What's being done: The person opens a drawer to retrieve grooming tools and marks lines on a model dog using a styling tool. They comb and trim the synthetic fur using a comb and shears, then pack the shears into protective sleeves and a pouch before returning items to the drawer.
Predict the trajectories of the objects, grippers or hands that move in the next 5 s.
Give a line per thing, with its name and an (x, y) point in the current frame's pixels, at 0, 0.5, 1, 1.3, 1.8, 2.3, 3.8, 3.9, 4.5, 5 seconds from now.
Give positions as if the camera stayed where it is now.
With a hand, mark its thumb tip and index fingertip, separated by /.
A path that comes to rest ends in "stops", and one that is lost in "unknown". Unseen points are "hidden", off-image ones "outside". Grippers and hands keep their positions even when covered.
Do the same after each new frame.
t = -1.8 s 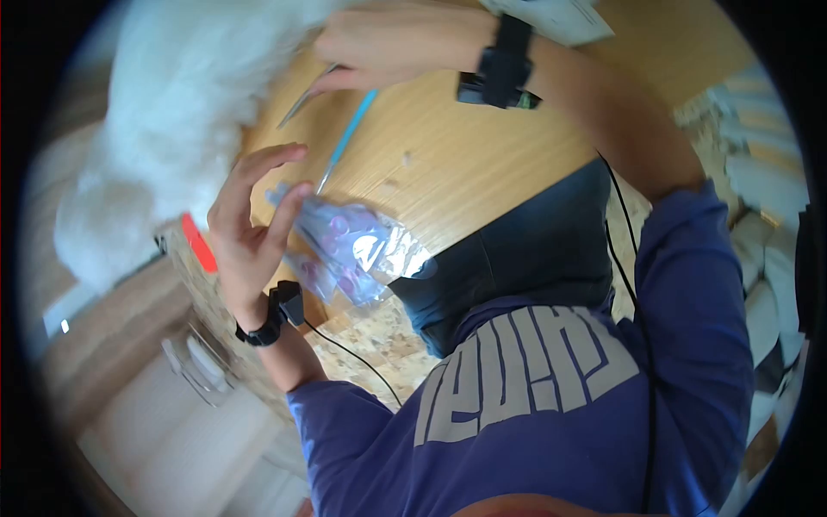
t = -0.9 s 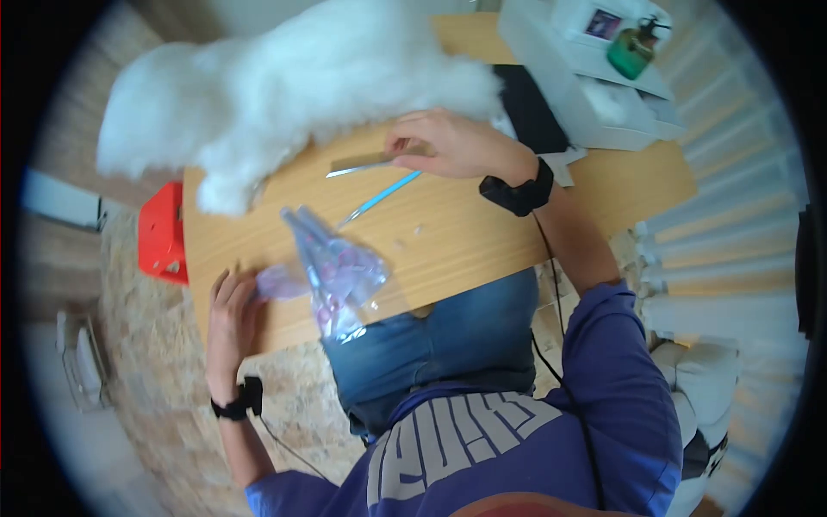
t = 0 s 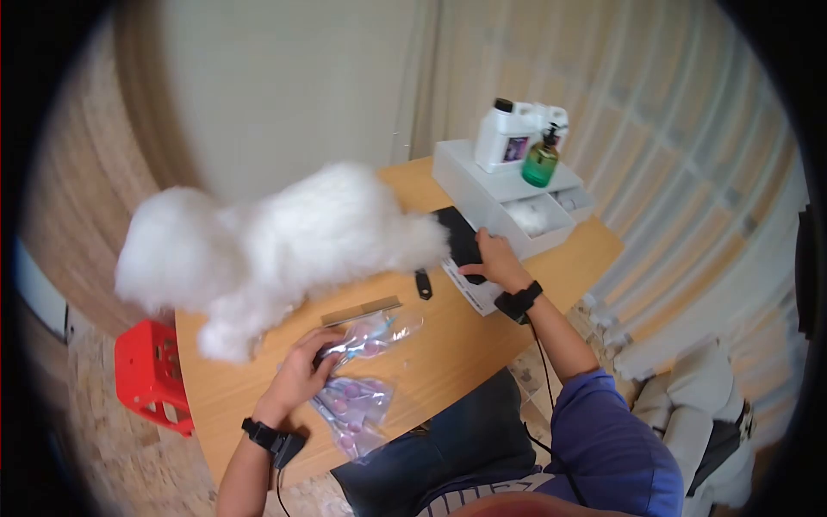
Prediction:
metal grooming comb: (360, 310) (360, 310) (360, 310) (360, 310) (360, 310) (367, 304) (376, 298) (374, 294) (379, 301) (327, 376)
black zippered pouch: (463, 240) (491, 215) (351, 305) (319, 324) (295, 343) (312, 370) (349, 374) (355, 373) (322, 364) (305, 380)
pink-ringed shears in clear sleeve: (366, 339) (355, 331) (355, 331) (355, 331) (355, 331) (355, 331) (355, 331) (355, 331) (355, 331) (348, 338)
left hand: (336, 353)/(341, 340) (311, 338)/(312, 335) (353, 372)/(326, 310) (307, 350)/(326, 346) (307, 332)/(313, 313) (319, 378)/(325, 375) (321, 364)/(328, 344) (321, 365)/(330, 344) (295, 344)/(296, 341) (287, 340)/(293, 340)
right hand: (462, 272)/(479, 239) (488, 242)/(508, 218) (384, 351)/(368, 344) (340, 390)/(332, 377) (386, 304)/(381, 299) (380, 304)/(371, 295) (381, 306)/(371, 287) (385, 305)/(370, 284) (377, 283)/(371, 266) (339, 355)/(322, 350)

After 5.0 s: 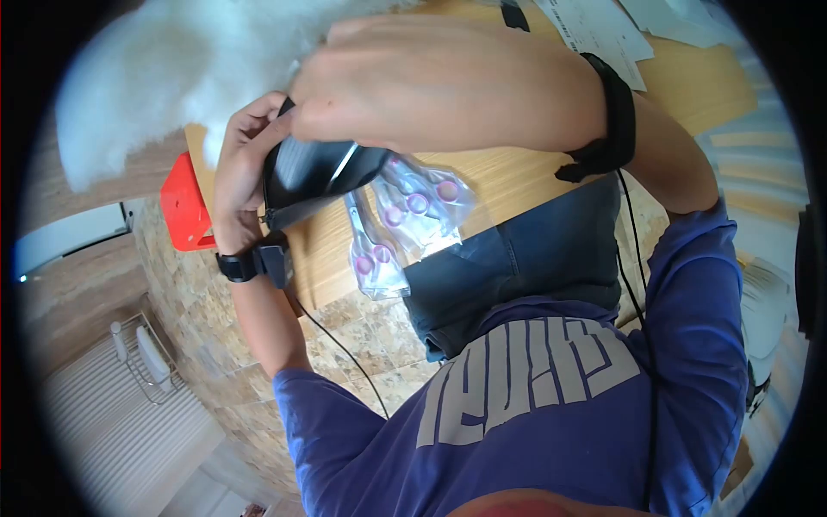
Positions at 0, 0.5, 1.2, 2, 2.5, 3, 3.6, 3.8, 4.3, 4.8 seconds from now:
metal grooming comb: (339, 163) (276, 130) (280, 164) hidden hidden hidden hidden hidden hidden hidden
black zippered pouch: (320, 168) (259, 120) (300, 147) (320, 137) (339, 122) (323, 110) (321, 109) (319, 109) (311, 111) (319, 109)
black paddle brush: (513, 14) (513, 14) (513, 14) (513, 14) (528, 9) outside outside outside hidden hidden
pink-ringed shears in clear sleeve: (387, 88) (378, 99) (311, 95) (323, 143) (354, 121) (326, 95) (326, 96) (324, 97) (316, 102) (327, 98)
left hand: (288, 114)/(296, 112) (206, 106)/(223, 94) (263, 111)/(267, 98) (311, 109)/(317, 98) (341, 152)/(337, 80) (291, 99)/(284, 109) (288, 94)/(285, 108) (286, 99)/(281, 107) (276, 96)/(275, 90) (280, 95)/(279, 87)
right hand: (360, 122)/(323, 118) (427, 114)/(402, 94) (386, 36)/(321, 45) (379, 130)/(347, 125) (532, 24)/outside outside outside outside unknown

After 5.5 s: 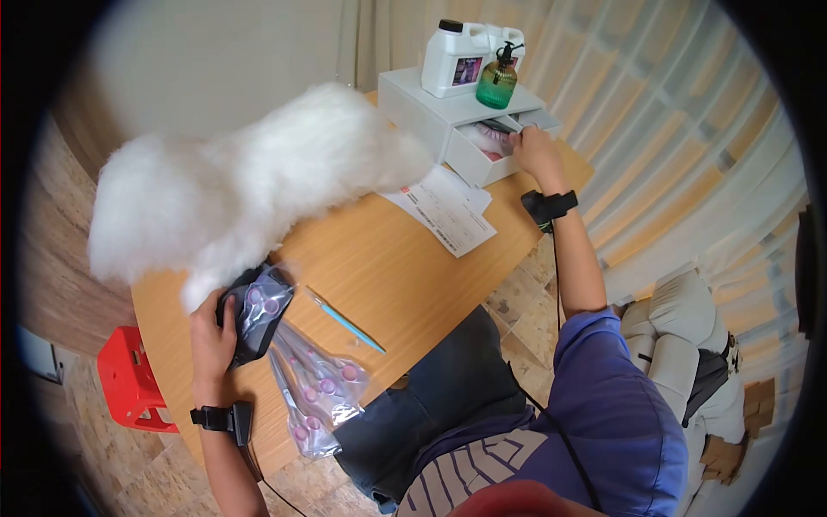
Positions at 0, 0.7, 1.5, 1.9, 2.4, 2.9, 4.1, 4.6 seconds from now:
metal grooming comb: hidden hidden (278, 307) (272, 326) hidden hidden hidden hidden
blue-handled styling knife: (345, 322) (345, 322) (265, 306) (266, 314) (278, 309) hidden hidden hidden
black zippered pouch: (255, 313) (250, 316) (265, 319) (266, 333) (259, 318) (273, 282) (256, 284) (276, 280)
pink-ringed shears in clear sleeve: (261, 304) (257, 307) (301, 307) (306, 325) (289, 318) (305, 274) hidden hidden
left hand: (229, 299)/(227, 293) (230, 303)/(226, 298) (234, 300)/(246, 298) (234, 300)/(248, 302) (230, 297)/(242, 297) (261, 327)/(251, 299) (263, 313)/(258, 306) (258, 311)/(252, 304)
right hand: (513, 136)/(523, 140) (386, 235)/(389, 230) (256, 321)/(263, 317) (268, 312)/(258, 307) (286, 270)/(265, 270) (290, 232)/(298, 232) (289, 261)/(282, 261) (317, 338)/(298, 342)

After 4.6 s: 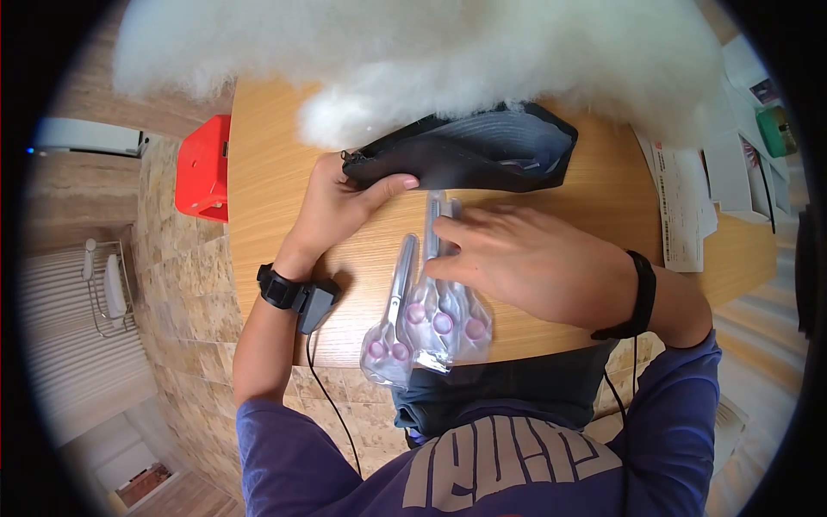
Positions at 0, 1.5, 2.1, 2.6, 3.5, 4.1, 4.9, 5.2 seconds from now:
blue-handled styling knife: hidden hidden hidden hidden (473, 193) (515, 189) hidden hidden
black zippered pouch: (459, 151) (462, 150) (463, 174) (462, 153) (449, 195) (450, 174) (460, 153) (454, 154)
pink-ringed shears in clear sleeve: (430, 291) (428, 292) (436, 282) (401, 314) (440, 178) (466, 160) (468, 141) (477, 149)
left hand: (410, 181)/(405, 167) (413, 176)/(410, 160) (412, 178)/(412, 149) (411, 183)/(403, 181) (419, 206)/(414, 142) (410, 192)/(405, 163) (396, 178)/(394, 168) (406, 179)/(400, 160)
right hand: (484, 280)/(452, 266) (469, 298)/(432, 297) (454, 297)/(429, 292) (468, 293)/(451, 287) (488, 186)/(476, 166) (516, 164)/(507, 139) (581, 121)/(585, 113) (549, 139)/(555, 127)

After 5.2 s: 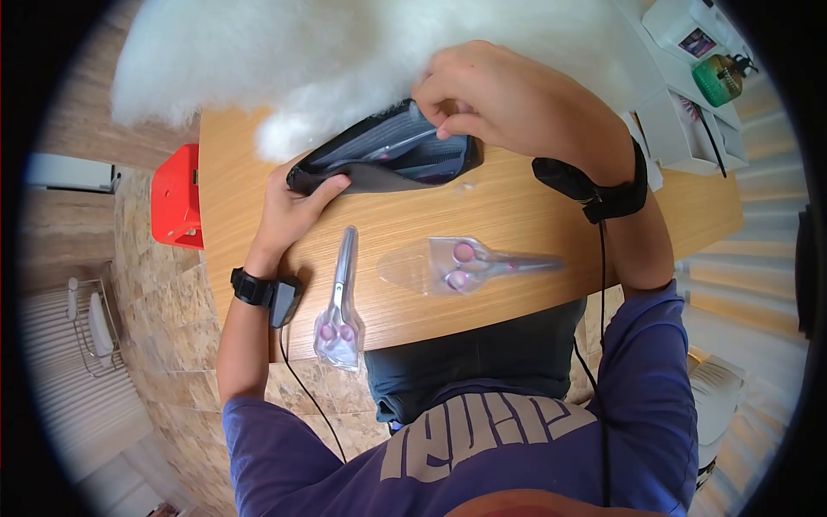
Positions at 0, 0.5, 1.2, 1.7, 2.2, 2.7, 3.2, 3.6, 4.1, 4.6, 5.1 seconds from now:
black zippered pouch: (385, 153) (380, 154) (389, 158) (388, 157) (385, 154) (366, 168) (381, 159) (382, 159) (381, 163) (374, 162) (370, 167)
pink-ringed shears in clear sleeve: (487, 265) (487, 265) (487, 265) (487, 265) (487, 265) (487, 265) (436, 292) (465, 107) (412, 101) (402, 150) (420, 146)
left hand: (346, 178)/(340, 164) (350, 181)/(345, 159) (347, 180)/(342, 170) (338, 173)/(336, 161) (337, 169)/(336, 157) (346, 173)/(345, 153) (346, 178)/(343, 143) (347, 182)/(346, 158) (347, 184)/(341, 146) (348, 182)/(339, 145) (350, 181)/(343, 139)
right hand: (452, 122)/(454, 111) (438, 129)/(438, 131) (414, 77)/(419, 73) (542, 99)/(538, 74) (549, 91)/(539, 55) (466, 216)/(435, 202) (441, 287)/(420, 278) (473, 66)/(475, 57) (426, 63)/(425, 53) (433, 146)/(394, 139) (366, 189)/(346, 161)

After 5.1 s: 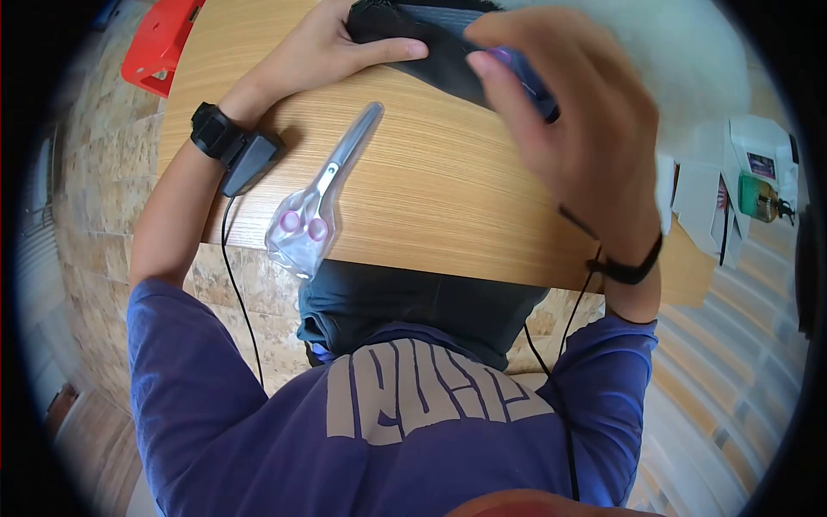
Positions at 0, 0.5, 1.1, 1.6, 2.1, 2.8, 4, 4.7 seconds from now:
black zippered pouch: (446, 52) (459, 55) (438, 51) (457, 58) (462, 54) (517, 89) (580, 116) (492, 92)
pink-ringed shears in clear sleeve: (319, 193) (351, 182) (452, 49) (511, 74) (494, 63) hidden hidden hidden
pink-ringed shears in clear sleeve: (510, 65) (484, 64) hidden hidden hidden hidden hidden hidden
left hand: (417, 53)/(430, 8) (414, 59)/(426, 24) (413, 71)/(427, 21) (414, 52)/(419, 34) (422, 35)/(426, 23) (413, 105)/(439, 86) (428, 124)/(442, 89) (405, 44)/(402, 44)
right hand: (479, 65)/(473, 22) (416, 181)/(407, 165) (515, 80)/(507, 71) (548, 76)/(553, 78) (536, 82)/(543, 82) (448, 127)/(439, 100) (434, 121)/(462, 97) (526, 89)/(553, 109)

